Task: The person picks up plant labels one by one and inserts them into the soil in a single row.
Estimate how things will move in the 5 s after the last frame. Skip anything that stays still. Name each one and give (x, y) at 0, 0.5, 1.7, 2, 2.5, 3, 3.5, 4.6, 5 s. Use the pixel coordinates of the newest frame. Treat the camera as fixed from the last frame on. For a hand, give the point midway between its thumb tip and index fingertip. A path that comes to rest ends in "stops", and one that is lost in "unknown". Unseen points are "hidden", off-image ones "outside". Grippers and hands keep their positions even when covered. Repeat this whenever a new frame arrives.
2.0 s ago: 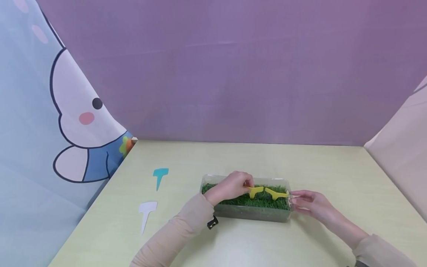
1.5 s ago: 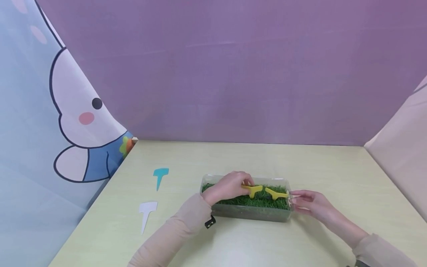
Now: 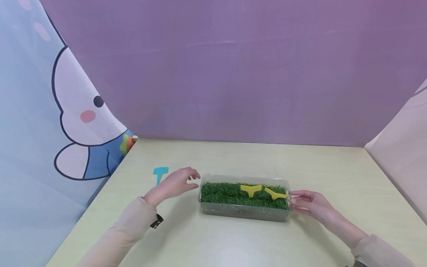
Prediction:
white plant label: (146, 209) (146, 209) (146, 209) (148, 208) (148, 208) (148, 208) (149, 204) (169, 188) (178, 182)
left hand: (198, 183) (174, 190) (151, 204) (150, 205) (150, 208) (150, 205) (151, 198) (171, 182) (180, 178)

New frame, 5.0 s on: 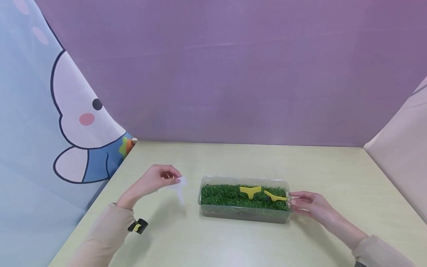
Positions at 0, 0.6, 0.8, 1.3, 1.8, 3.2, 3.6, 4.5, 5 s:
white plant label: (178, 185) (190, 180) (196, 178) (207, 177) (217, 180) (229, 186) (229, 185) (229, 189) (229, 190)
left hand: (179, 180) (191, 175) (196, 173) (208, 173) (220, 176) (232, 183) (233, 182) (233, 188) (233, 189)

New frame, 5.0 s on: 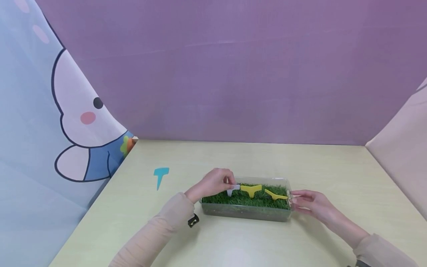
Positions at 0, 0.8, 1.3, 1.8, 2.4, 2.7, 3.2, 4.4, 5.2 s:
left hand: (233, 188) (233, 186) (215, 178) (195, 173) (175, 172) (168, 170) (164, 170) (159, 173) (160, 170)

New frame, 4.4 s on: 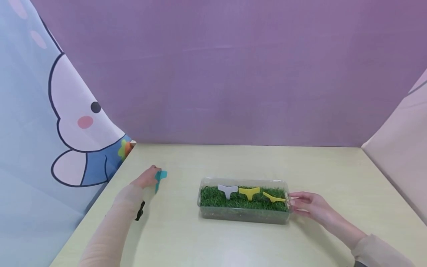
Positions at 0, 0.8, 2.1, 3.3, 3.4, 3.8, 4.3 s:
teal plant label: (159, 177) (158, 178) (166, 173) (187, 166) (188, 166) (194, 169) (201, 177)
left hand: (157, 176) (158, 174) (167, 167) (186, 162) (188, 162) (195, 165) (202, 173)

